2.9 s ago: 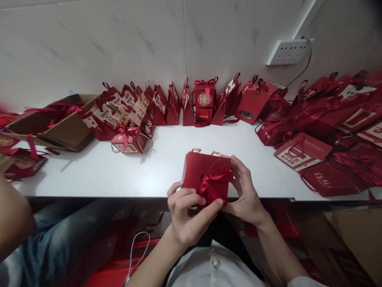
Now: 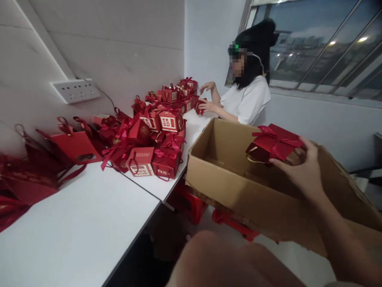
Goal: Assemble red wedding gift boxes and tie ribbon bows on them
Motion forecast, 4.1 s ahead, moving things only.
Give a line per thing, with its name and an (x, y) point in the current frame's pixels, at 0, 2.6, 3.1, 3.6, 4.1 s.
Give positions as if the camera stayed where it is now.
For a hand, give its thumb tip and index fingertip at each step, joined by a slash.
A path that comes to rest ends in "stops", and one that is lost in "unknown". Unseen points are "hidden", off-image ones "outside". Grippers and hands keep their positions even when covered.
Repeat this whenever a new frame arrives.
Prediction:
red gift box with gold cord handles: (276, 145) (258, 209) (264, 206) (260, 174) (257, 151)

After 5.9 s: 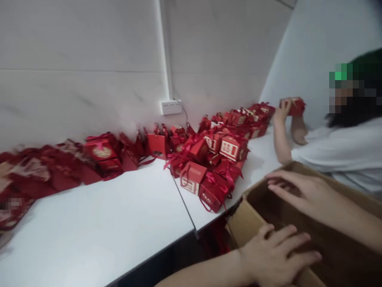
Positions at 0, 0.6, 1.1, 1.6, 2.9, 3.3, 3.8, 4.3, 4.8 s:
red gift box with round gold emblem: (196, 149) (196, 149) (157, 150) (106, 205) (89, 208) (95, 208) (97, 206) (96, 208) (102, 210)
left hand: outside/(310, 263) (129, 216)/(139, 213) (100, 200)/(105, 195) (77, 195)/(89, 193) (81, 234)/(87, 244) (78, 206)/(83, 210) (93, 202)/(97, 192) (103, 201)/(95, 200) (104, 201)/(98, 200)
right hand: (270, 189)/(265, 183) (190, 162)/(195, 148) (145, 162)/(154, 139) (115, 194)/(124, 183) (103, 206)/(113, 213) (101, 224)/(110, 234) (79, 224)/(86, 235) (70, 235)/(80, 248) (112, 198)/(123, 203)

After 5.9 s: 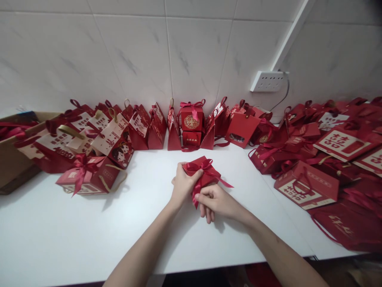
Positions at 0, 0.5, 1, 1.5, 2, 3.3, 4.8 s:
red gift box with round gold emblem: (202, 176) (202, 178) (202, 177) (202, 179) (202, 179) (207, 162) (202, 172)
left hand: (201, 169)/(191, 166) (201, 169)/(190, 165) (199, 168)/(189, 159) (189, 168)/(187, 172) (190, 168)/(185, 176) (195, 171)/(190, 167) (203, 186)/(206, 188)
right hand: (191, 196)/(199, 209) (202, 209)/(212, 217) (216, 162)/(214, 157) (210, 162)/(215, 170) (211, 166)/(208, 165) (203, 175)/(220, 146) (199, 186)/(223, 159)

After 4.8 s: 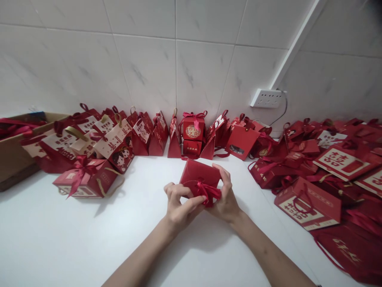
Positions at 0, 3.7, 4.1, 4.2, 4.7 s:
red gift box with cream double-happiness panel: (308, 204) (308, 204) (308, 204) (308, 204) (292, 197)
left hand: (201, 196)/(204, 198) outside (260, 214)/(275, 212) (235, 202)/(246, 202) (206, 191)/(209, 189)

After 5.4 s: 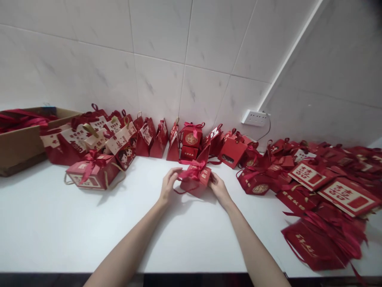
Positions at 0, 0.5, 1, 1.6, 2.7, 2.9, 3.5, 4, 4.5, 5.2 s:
red gift box with cream double-happiness panel: (195, 179) (198, 187) (200, 189) (193, 189) stops
left hand: (178, 173)/(182, 171) (180, 173)/(184, 173) (192, 178)/(183, 187) (188, 173)/(179, 186) (183, 175)/(179, 185) (183, 175)/(179, 185) (183, 174)/(179, 184) (184, 173)/(182, 179) (181, 173)/(178, 183) (185, 174)/(180, 183)
right hand: (206, 180)/(206, 170) (211, 174)/(209, 174) (211, 175)/(216, 185) (204, 180)/(210, 189) (207, 176)/(212, 185) stops

